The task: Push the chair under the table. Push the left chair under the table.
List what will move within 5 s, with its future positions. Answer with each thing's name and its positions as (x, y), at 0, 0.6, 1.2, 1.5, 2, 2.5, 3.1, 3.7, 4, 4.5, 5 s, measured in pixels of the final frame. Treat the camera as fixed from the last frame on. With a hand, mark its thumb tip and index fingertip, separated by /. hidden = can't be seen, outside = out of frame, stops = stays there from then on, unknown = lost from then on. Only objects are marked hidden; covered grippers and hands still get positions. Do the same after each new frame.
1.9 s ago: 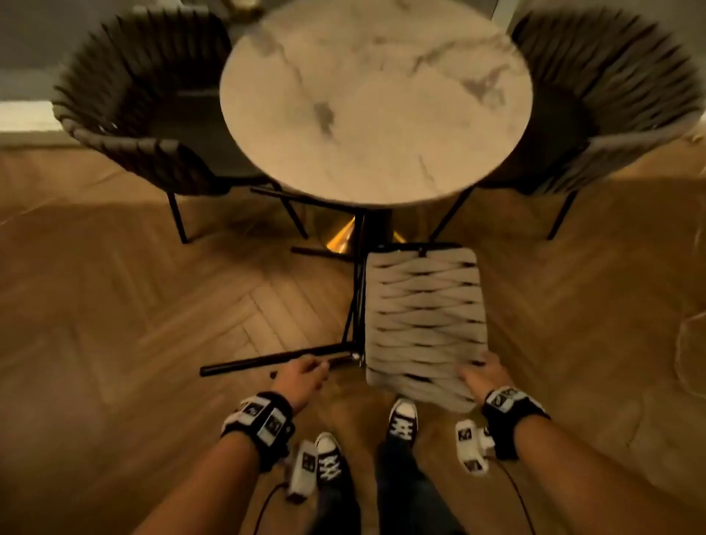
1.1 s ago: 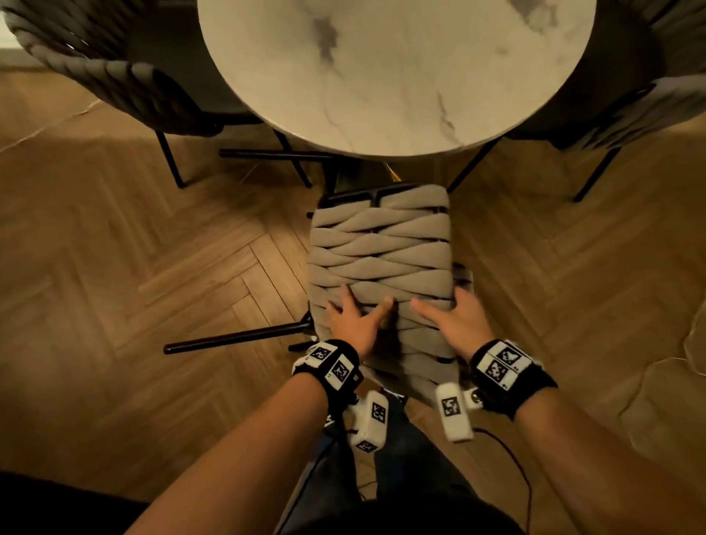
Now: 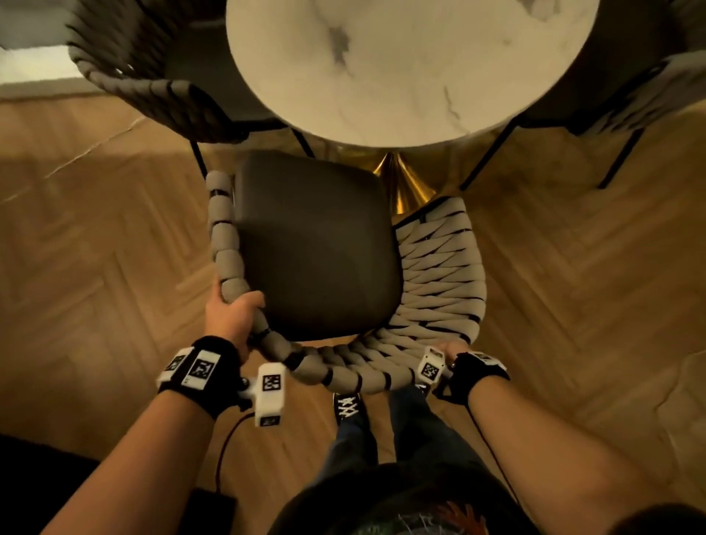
grey woven armchair: (336, 270) (373, 268) (399, 260) (395, 259) (390, 258) (394, 242) (396, 246) (400, 246) (405, 239) stops
left hand: (261, 299)/(240, 275) (281, 303)/(270, 286) (295, 297)/(280, 289) unknown
right hand: (435, 350)/(432, 356) (473, 341)/(485, 349) (483, 327)/(510, 335) unknown

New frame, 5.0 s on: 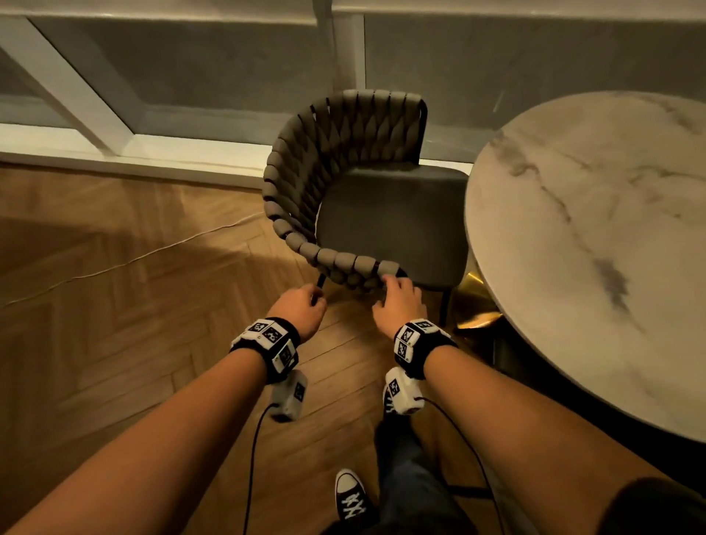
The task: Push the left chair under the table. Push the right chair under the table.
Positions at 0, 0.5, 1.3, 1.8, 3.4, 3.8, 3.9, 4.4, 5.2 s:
grey woven armchair: (370, 210) (375, 199) (373, 189) (374, 196) (440, 117) stops
left hand: (324, 297)/(320, 294) (341, 264)/(337, 245) (345, 250)/(340, 238) (343, 260)/(339, 247) (298, 317)/(295, 324) unknown
right hand: (377, 302)/(382, 278) (381, 276)/(374, 260) (383, 264)/(379, 250) (382, 271)/(378, 261) (406, 317)/(405, 305) unknown

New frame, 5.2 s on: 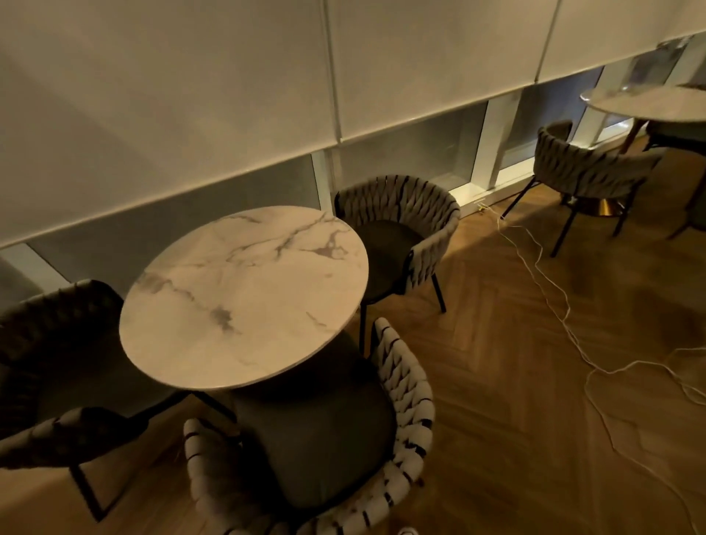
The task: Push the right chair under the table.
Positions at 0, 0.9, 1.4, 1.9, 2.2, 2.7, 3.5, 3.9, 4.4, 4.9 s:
grey woven armchair: (395, 243) (395, 243) (395, 243) (395, 243) (395, 243) (394, 226) (390, 227) stops

